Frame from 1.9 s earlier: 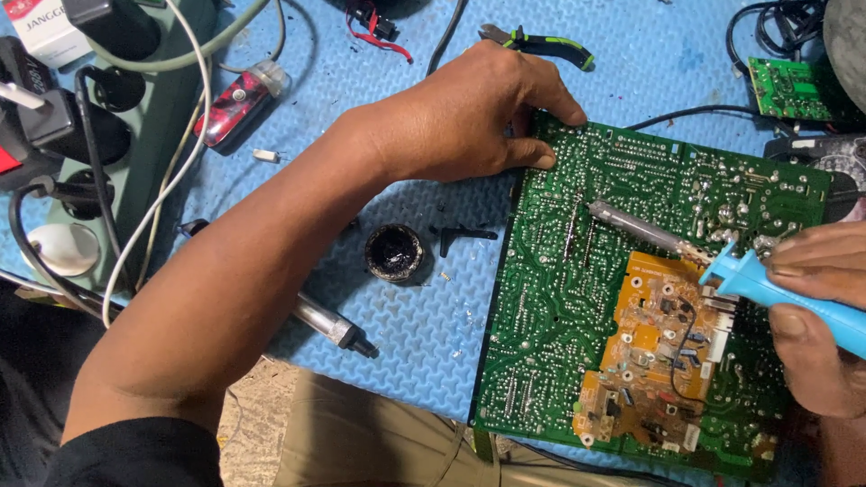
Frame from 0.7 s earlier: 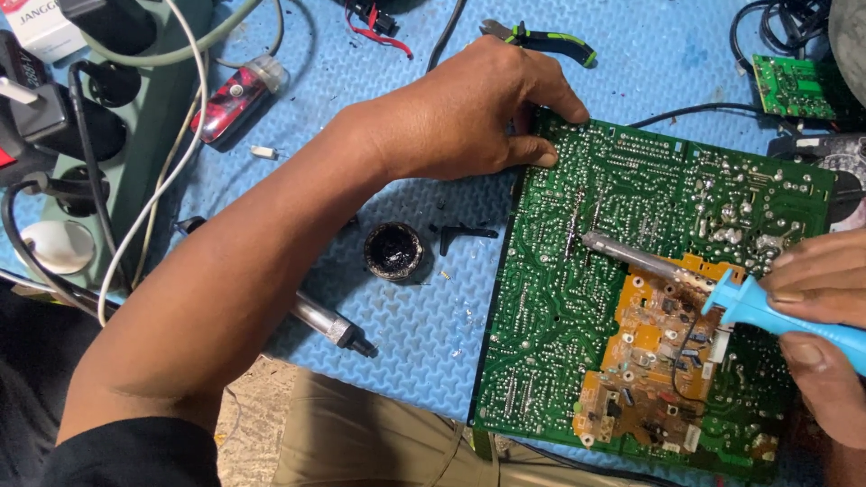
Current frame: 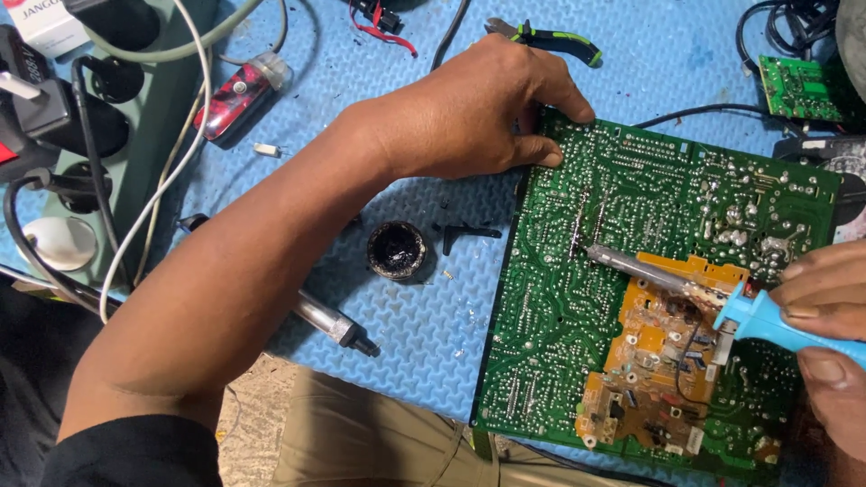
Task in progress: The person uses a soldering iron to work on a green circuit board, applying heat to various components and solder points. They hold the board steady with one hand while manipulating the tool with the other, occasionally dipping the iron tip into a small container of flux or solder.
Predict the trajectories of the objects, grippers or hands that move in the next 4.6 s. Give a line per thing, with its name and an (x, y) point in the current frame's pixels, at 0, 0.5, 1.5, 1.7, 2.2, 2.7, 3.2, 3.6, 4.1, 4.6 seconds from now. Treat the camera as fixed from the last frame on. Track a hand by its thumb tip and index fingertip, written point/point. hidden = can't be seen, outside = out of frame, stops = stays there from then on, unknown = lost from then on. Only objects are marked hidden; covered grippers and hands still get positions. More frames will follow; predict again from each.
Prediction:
blue-handled soldering iron: (752, 315) (752, 313) (749, 320) (747, 324) (748, 323) (749, 312) (751, 314) (760, 292) (753, 289) (750, 288)
right hand: (799, 357)/(784, 307) (789, 361)/(783, 308) (793, 365)/(785, 315) (792, 370)/(786, 318) (798, 358)/(784, 315) (795, 361)/(785, 312) (797, 359)/(782, 307) (800, 340)/(799, 287) (781, 338)/(784, 281) (777, 332)/(787, 275)

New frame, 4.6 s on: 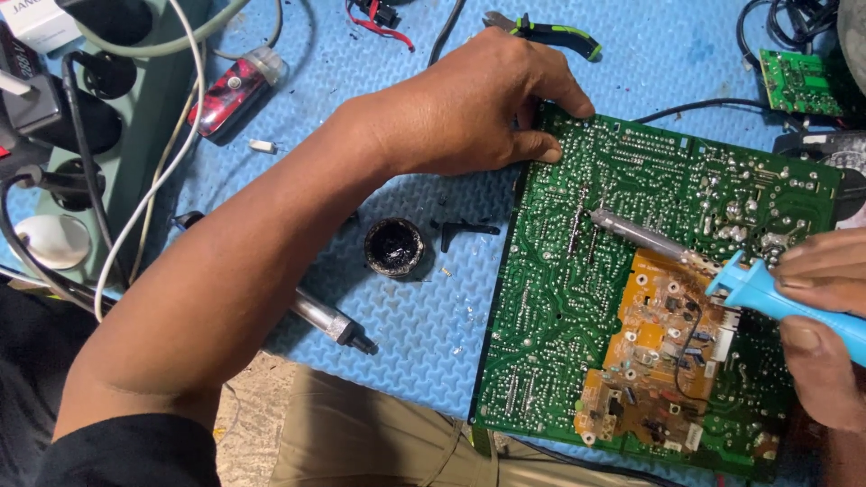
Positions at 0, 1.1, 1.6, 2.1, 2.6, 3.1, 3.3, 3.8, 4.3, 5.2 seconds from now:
blue-handled soldering iron: (750, 285) (753, 285) (754, 280) (756, 276) (739, 287) (728, 301) (726, 303) (730, 301) (717, 301) (751, 280)
right hand: (776, 329)/(787, 273) (781, 330)/(794, 274) (777, 323)/(788, 273) (781, 327)/(799, 274) (765, 355)/(776, 288) (743, 368)/(764, 299) (738, 376)/(762, 305) (747, 373)/(772, 305) (729, 379)/(752, 306) (788, 357)/(801, 287)

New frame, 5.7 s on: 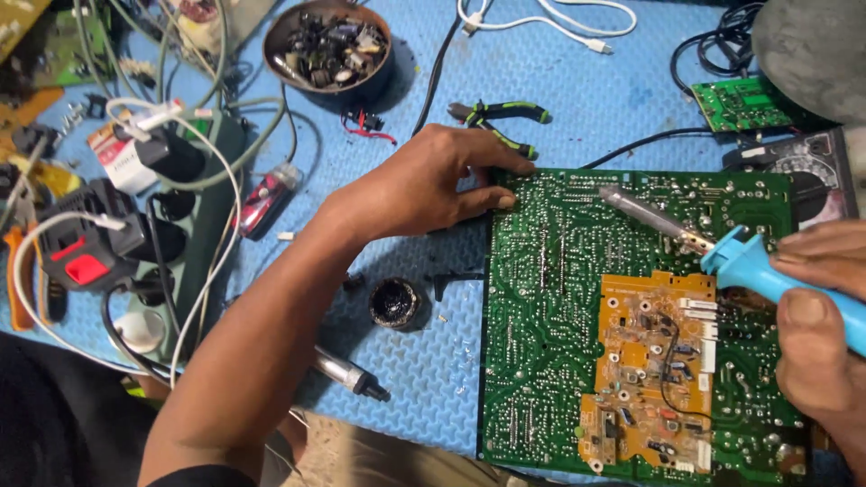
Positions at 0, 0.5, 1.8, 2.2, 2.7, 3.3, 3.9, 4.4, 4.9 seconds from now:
blue-handled soldering iron: (741, 264) (715, 294) (782, 276) (728, 315) (733, 337) (748, 340) (744, 331) (749, 319) (751, 312)
left hand: (514, 202)/(532, 170) (506, 138)/(513, 125) (496, 237)/(522, 161) (504, 232)/(526, 167) (499, 231)/(523, 164) (496, 232)/(518, 166) stops
right hand: (784, 313)/(780, 260) (764, 323)/(748, 284) (836, 314)/(812, 277) (782, 348)/(754, 310) (793, 366)/(761, 329) (813, 370)/(782, 333) (805, 360)/(775, 320) (811, 353)/(784, 312) (807, 348)/(793, 291)

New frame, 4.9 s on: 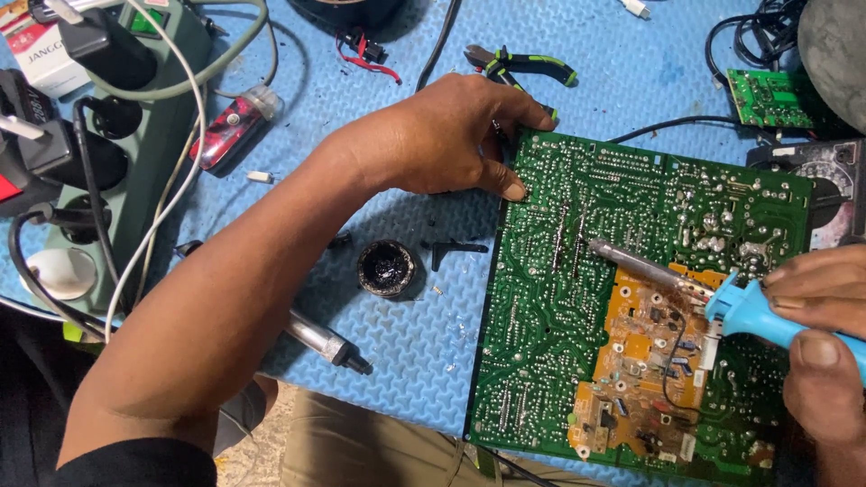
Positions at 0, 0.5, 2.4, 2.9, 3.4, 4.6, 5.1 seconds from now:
blue-handled soldering iron: (740, 307) (737, 305) (782, 258) (761, 293) hidden (482, 307) (720, 453)
left hand: (512, 202)/(548, 132) (511, 201)/(548, 137) (515, 202)/(549, 137) (512, 207)/(545, 149) (511, 205)/(541, 142) (525, 199)/(551, 123) (514, 197)/(533, 144)
right hand: (791, 347)/(782, 291) (782, 353)/(776, 296) (782, 311)/(806, 274) (803, 296)/(815, 309) unknown

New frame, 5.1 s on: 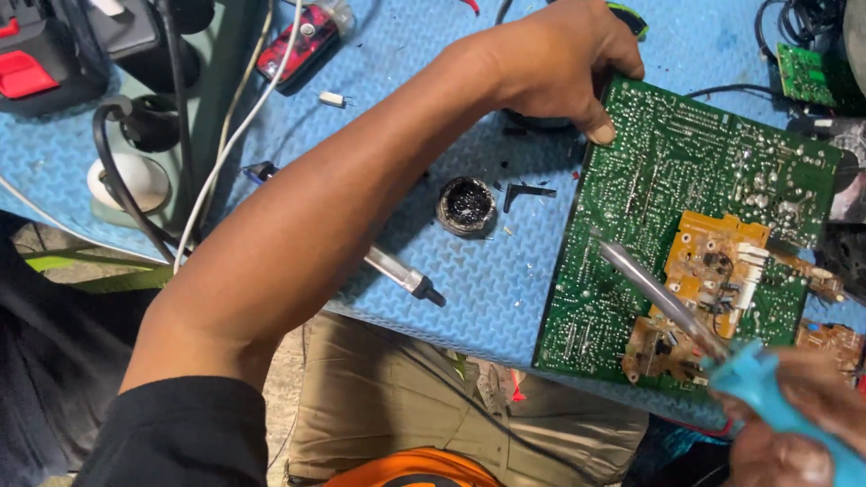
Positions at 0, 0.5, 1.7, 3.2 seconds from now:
blue-handled soldering iron: (744, 379) (671, 436) outside hidden
left hand: (603, 143)/(628, 92) (646, 73)/(682, 14) outside outside
right hand: (808, 365)/(776, 357) (635, 467)/(670, 462) outside (789, 458)/(764, 447)

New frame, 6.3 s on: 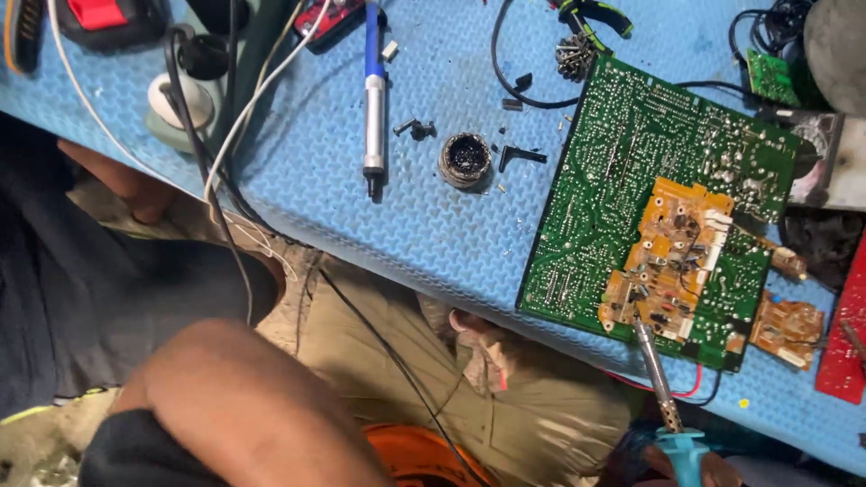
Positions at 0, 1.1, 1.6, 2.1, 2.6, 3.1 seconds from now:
blue-handled soldering iron: hidden hidden hidden (633, 412) (627, 299) (609, 262)
small round flux container: (465, 160) hidden (467, 185) (510, 200) (500, 205) (500, 205)

